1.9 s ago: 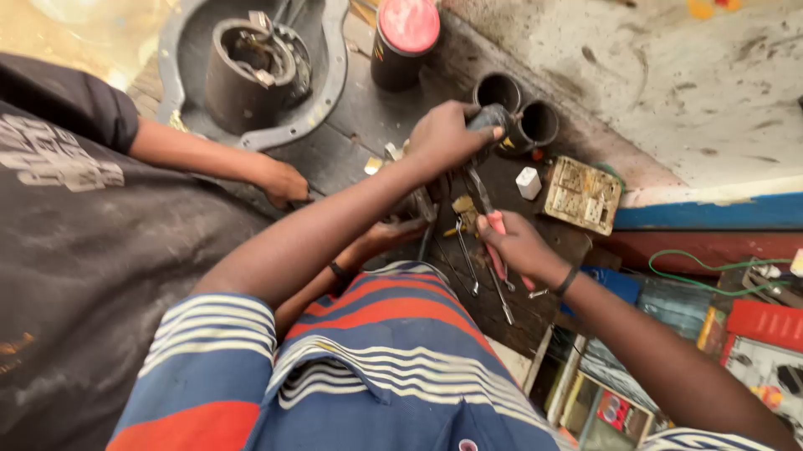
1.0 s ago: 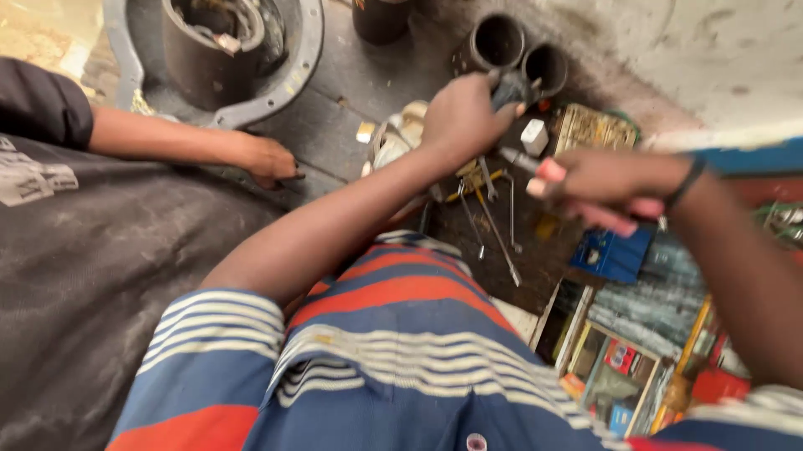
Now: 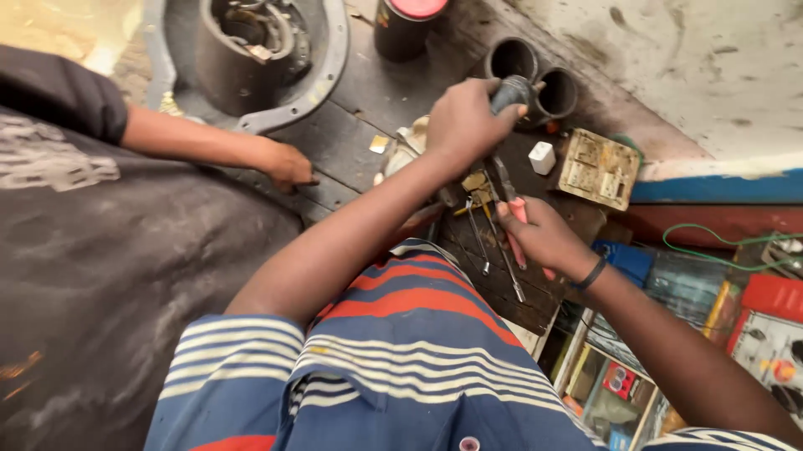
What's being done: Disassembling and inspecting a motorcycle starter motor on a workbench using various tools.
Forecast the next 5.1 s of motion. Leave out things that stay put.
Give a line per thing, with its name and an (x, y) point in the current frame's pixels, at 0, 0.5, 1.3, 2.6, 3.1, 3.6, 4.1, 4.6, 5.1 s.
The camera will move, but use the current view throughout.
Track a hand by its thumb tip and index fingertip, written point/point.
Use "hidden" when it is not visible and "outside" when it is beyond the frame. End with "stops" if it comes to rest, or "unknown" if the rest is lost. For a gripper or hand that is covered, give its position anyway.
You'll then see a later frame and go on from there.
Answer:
starter motor with solenoid: (464, 128) (467, 123) (455, 130) (450, 119) (444, 120) (449, 126) (447, 121) (443, 119) (451, 127)
red-handled pliers: (514, 210) (543, 203) (472, 237) (493, 196) (507, 191) (525, 192) (545, 171) (538, 176) (509, 200)
left hand: (523, 107)/(498, 85) (528, 106)/(504, 87) (471, 154)/(475, 140) (464, 79)/(465, 79) (474, 81)/(470, 77) (479, 90)/(475, 83) (474, 85)/(465, 88) (473, 81)/(466, 81) (487, 92)/(477, 95)
right hand: (498, 204)/(514, 234) (524, 206)/(537, 228) (458, 240)/(462, 249) (490, 213)/(490, 212) (494, 209)/(496, 207) (523, 211)/(517, 212) (535, 187)/(536, 188) (527, 192)/(526, 196) (497, 208)/(495, 216)

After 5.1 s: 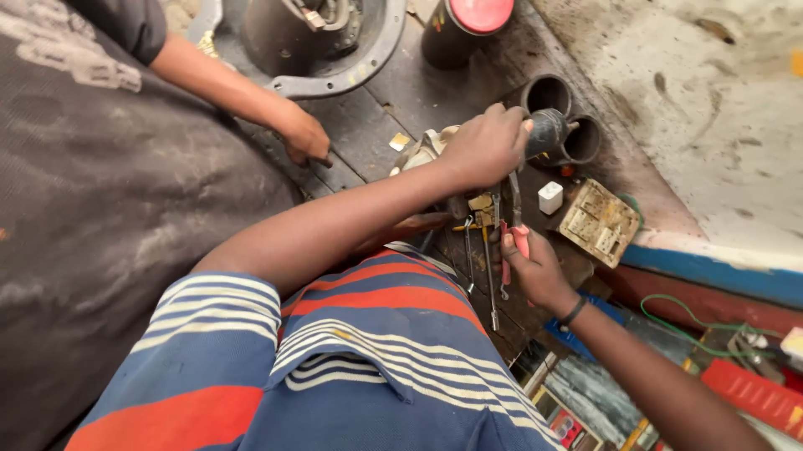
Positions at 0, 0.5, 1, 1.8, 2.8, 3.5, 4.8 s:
starter motor with solenoid: (483, 148) (482, 147) (482, 148) (486, 143) (488, 136) (483, 132) (477, 123)
red-handled pliers: (516, 231) (550, 225) (577, 213) (589, 198) (564, 207) (487, 273) (448, 249)
left hand: (527, 126)/(515, 126) (522, 120)/(515, 118) (527, 127)/(520, 119) (533, 124)/(528, 111) (526, 108)/(524, 99) (501, 159)/(502, 146) (465, 114)/(466, 105)
right hand: (504, 235)/(498, 242) (540, 235)/(531, 245) (550, 225)/(564, 241) (559, 215)/(583, 229) (541, 219)/(563, 240) (478, 269)/(475, 266) (448, 256)/(443, 257)

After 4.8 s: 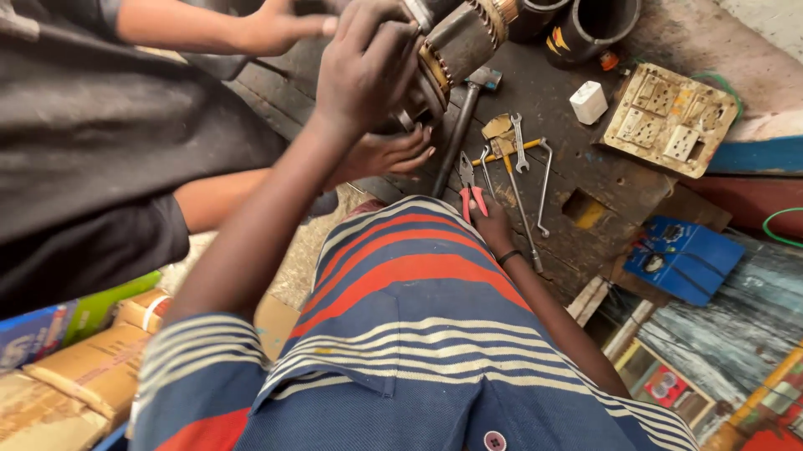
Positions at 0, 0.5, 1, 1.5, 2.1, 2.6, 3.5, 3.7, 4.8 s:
starter motor with solenoid: (433, 50) (433, 54) (455, 27) (459, 12) (431, 37) (415, 68) (433, 67) (433, 73) (462, 86)
red-handled pliers: (472, 193) (459, 204) (484, 203) stops
silver open-end wrench: (519, 143) (519, 143) (519, 143) (519, 143) (519, 143) (519, 143) (519, 143) (519, 143) (548, 199)
left hand: (417, 43)/(411, 31) (435, 42)/outside (429, 69)/outside (423, 71)/outside (425, 98)/(376, 6) (361, 104)/(385, 78) (424, 38)/(419, 28) (462, 98)/(447, 56) (411, 101)/(438, 48)
right hand: (471, 201)/(468, 203) (442, 223)/(467, 214) outside outside (413, 1)/outside (416, 26)/outside (547, 189)/(543, 192) (538, 212)/(538, 211) (552, 209)/(553, 197)

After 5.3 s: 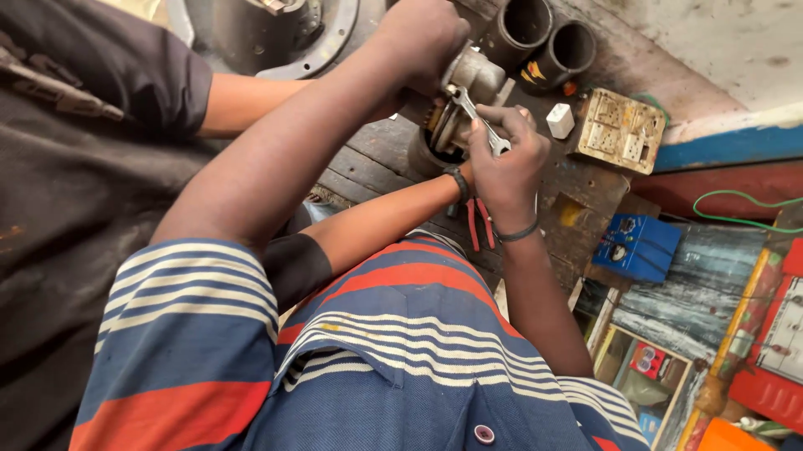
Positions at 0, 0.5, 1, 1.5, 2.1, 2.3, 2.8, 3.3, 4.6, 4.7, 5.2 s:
starter motor with solenoid: (464, 85) (466, 87) (470, 87) (473, 85) (477, 90) (478, 89) (479, 91) (474, 104) (461, 97) (465, 102) (464, 95)
silver open-end wrench: (481, 121) (446, 134) (453, 134) (444, 136) (448, 120) (447, 122) (455, 113) (442, 128) (482, 129) (489, 145) (478, 103)
left hand: (431, 92)/(434, 56) (431, 84)/(438, 61) (437, 79)/(449, 53) (435, 78)/(448, 54) (436, 86)/(446, 65) (440, 94)/(442, 63) (431, 84)/(442, 64) (433, 83)/(449, 68) (431, 96)/(453, 52) (442, 88)/(465, 30) (430, 104)/(458, 51)
right hand: (476, 122)/(480, 111) (440, 148)/(479, 103) (463, 135)/(452, 129) (447, 132)/(447, 129) (443, 114)/(430, 110) (454, 106)/(426, 116) (450, 106)/(428, 133) (412, 122)/(393, 139) (474, 160)/(481, 120) (486, 149)/(486, 126) (477, 104)/(475, 99)

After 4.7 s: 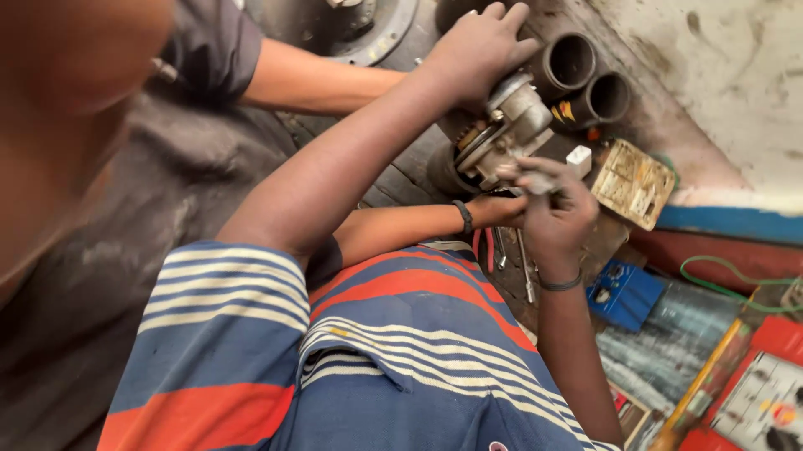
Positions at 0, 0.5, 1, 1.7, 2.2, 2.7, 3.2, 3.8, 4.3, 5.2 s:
starter motor with solenoid: (504, 123) (504, 116) (515, 105) (516, 107) (520, 106) (513, 106) (518, 103) stops
silver open-end wrench: (527, 175) (528, 132) (490, 144) (489, 143) (481, 145) (529, 141) (504, 138) (493, 139) (486, 157) (491, 148)
left hand: (485, 104)/(523, 53) (469, 117)/(509, 70) (475, 112)/(500, 72) (478, 111)/(503, 75) (478, 106)/(500, 71) (476, 107)/(504, 69) (477, 110)/(506, 68) (480, 110)/(505, 69) (480, 96)/(510, 67) (491, 84)/(506, 69)
right hand: (521, 177)/(526, 155) (526, 133)/(523, 126) (496, 159)/(484, 140) (493, 152)/(484, 133) (478, 162)/(465, 149) (521, 154)/(516, 150) (508, 150)/(498, 136) (500, 153)/(487, 133) (478, 177)/(465, 169) (491, 159)/(480, 147)

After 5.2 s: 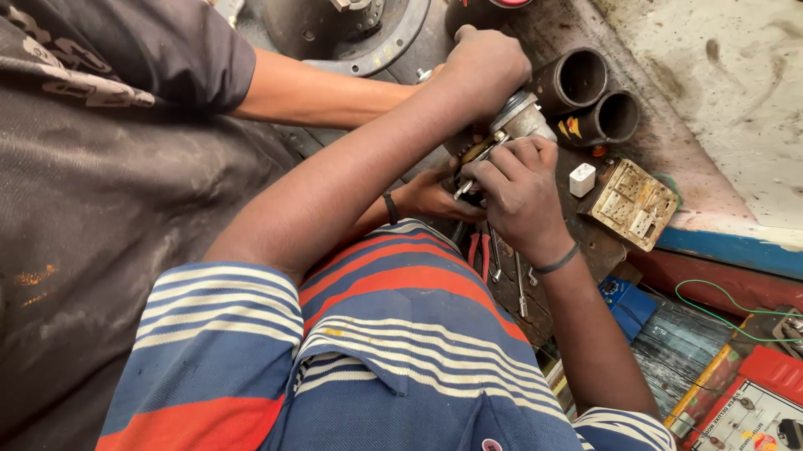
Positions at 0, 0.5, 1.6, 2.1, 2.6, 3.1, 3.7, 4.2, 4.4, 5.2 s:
silver open-end wrench: (478, 170) (476, 180) (490, 170) (474, 180) (495, 171) (493, 172) (464, 176) (483, 172) (484, 169) (478, 177)
left hand: (486, 105)/(501, 90) (487, 108)/(506, 86) (483, 120)/(505, 96) (482, 120)/(511, 94) (473, 128)/(508, 94) (473, 130)/(509, 94) (475, 125)/(507, 88) stops
right hand: (478, 181)/(468, 168) (471, 203)/(461, 198) (490, 185)/(479, 177) (464, 205)/(453, 191) (484, 192)/(485, 183) (491, 192)/(482, 179) (459, 212)/(446, 203) (465, 196)/(468, 184) (468, 192)/(470, 176) (459, 204)/(455, 189)

